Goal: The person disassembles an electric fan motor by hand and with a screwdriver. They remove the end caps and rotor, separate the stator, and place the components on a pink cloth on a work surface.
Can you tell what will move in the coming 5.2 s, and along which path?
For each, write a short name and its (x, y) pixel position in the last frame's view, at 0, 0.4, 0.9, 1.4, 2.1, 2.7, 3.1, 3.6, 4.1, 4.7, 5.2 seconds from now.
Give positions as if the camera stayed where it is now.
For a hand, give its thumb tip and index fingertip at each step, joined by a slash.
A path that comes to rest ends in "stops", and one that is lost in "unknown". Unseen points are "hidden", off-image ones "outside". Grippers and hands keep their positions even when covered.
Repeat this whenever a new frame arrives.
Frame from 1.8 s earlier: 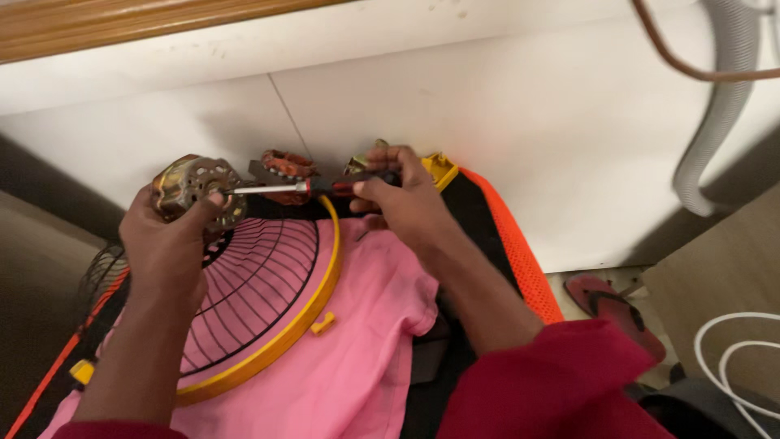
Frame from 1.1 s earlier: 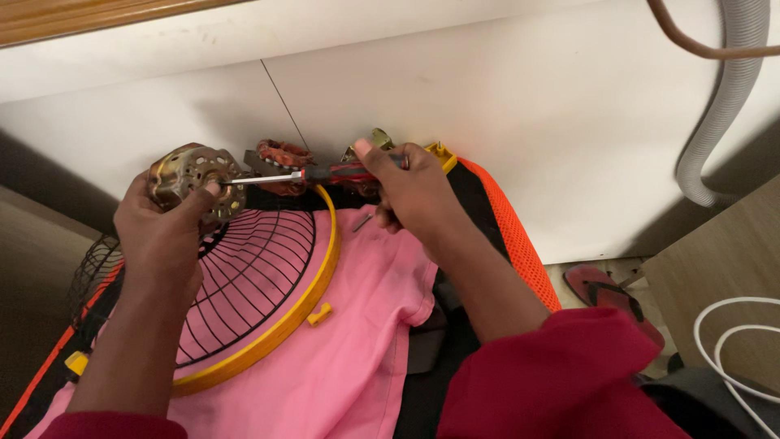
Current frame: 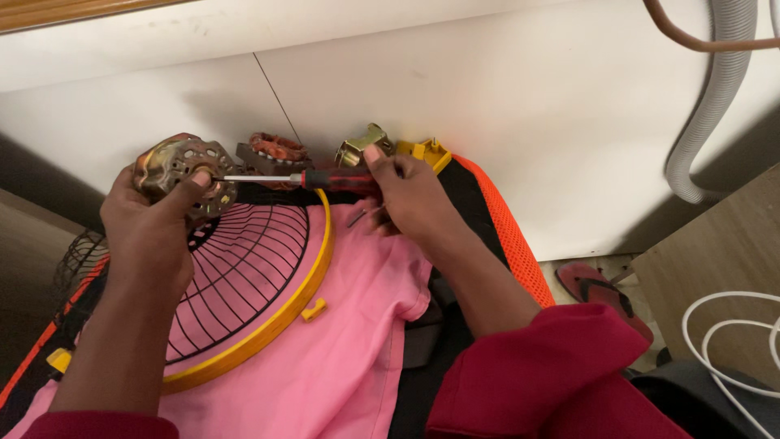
red and black screwdriver: (312, 179) (319, 177) (312, 176) (309, 177) (310, 171) (308, 170) (309, 169) (310, 170) (325, 185) (322, 175) (309, 158)
left hand: (200, 174)/(171, 155) (208, 178)/(179, 153) (207, 181)/(176, 156) (204, 181)/(176, 158) (205, 184)/(177, 158) (204, 180)/(175, 156) (203, 179)/(175, 155) (203, 177)/(177, 154) (168, 170)/(161, 159) (140, 166)/(159, 161) (190, 173)/(169, 159)
right hand: (361, 156)/(363, 177) (367, 145)/(370, 174) (357, 159)/(364, 173) (359, 166)/(368, 161) (358, 156)/(368, 155) (358, 155)/(369, 161) (366, 152)/(372, 166) (368, 145)/(368, 165) (393, 146)/(390, 172) (391, 145)/(394, 171) (382, 135)/(380, 163)

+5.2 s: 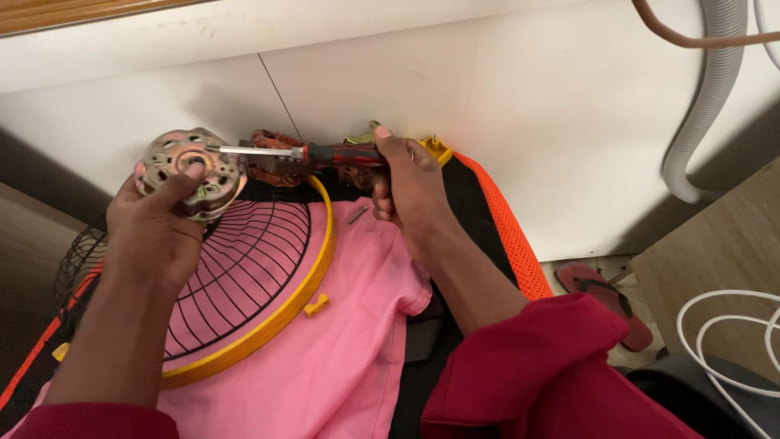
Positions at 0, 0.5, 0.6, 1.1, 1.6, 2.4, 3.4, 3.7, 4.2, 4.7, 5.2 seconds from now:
red and black screwdriver: (311, 154) (311, 161) (310, 161) (311, 163) (311, 161) (313, 167) (307, 169) (319, 177) (313, 175) (315, 168) (312, 168)
left hand: (192, 168)/(171, 155) (205, 176)/(170, 152) (206, 177)/(169, 153) (209, 180)/(172, 157) (216, 180)/(182, 156) (220, 180)/(187, 156) (208, 175)/(177, 157) (219, 181)/(189, 156) (211, 175)/(185, 158) (217, 176)/(189, 157) (216, 186)/(186, 163)
right hand: (384, 130)/(382, 159) (376, 130)/(378, 159) (375, 132)/(377, 159) (372, 134)/(373, 158) (363, 145)/(372, 134) (365, 142)/(372, 157) (357, 164)/(362, 178) (365, 174)/(363, 167) (368, 155)/(366, 173) (365, 166)/(360, 149) (368, 163)/(367, 155)

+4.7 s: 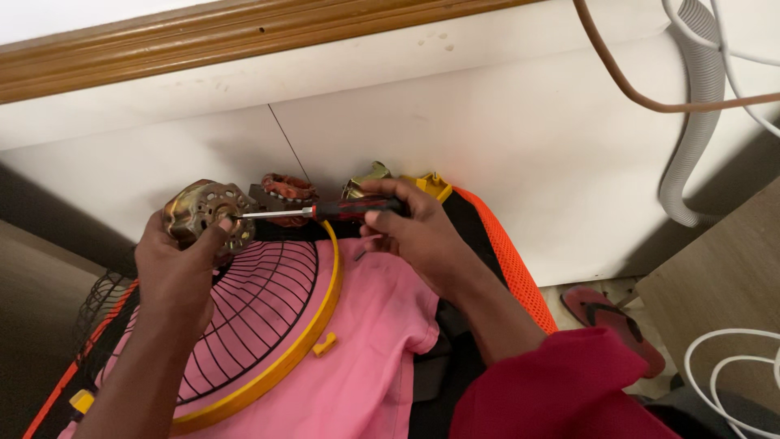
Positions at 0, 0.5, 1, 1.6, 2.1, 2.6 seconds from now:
round perforated metal motor housing: (208, 217) (207, 218) (211, 222) (181, 203) (192, 203) (188, 218)
red and black screwdriver: (319, 211) (316, 211) (315, 220) (323, 196) (315, 188) (292, 196)
left hand: (225, 221)/(199, 203) (225, 229)/(196, 208) (210, 219)/(197, 202) (165, 198)/(171, 192) (169, 200)/(180, 191) (180, 216)/(172, 206)
right hand: (367, 207)/(362, 190) (370, 205)/(369, 195) (374, 181)/(368, 216) (369, 194)/(369, 191) (363, 190)/(370, 173) (343, 204)/(350, 178)

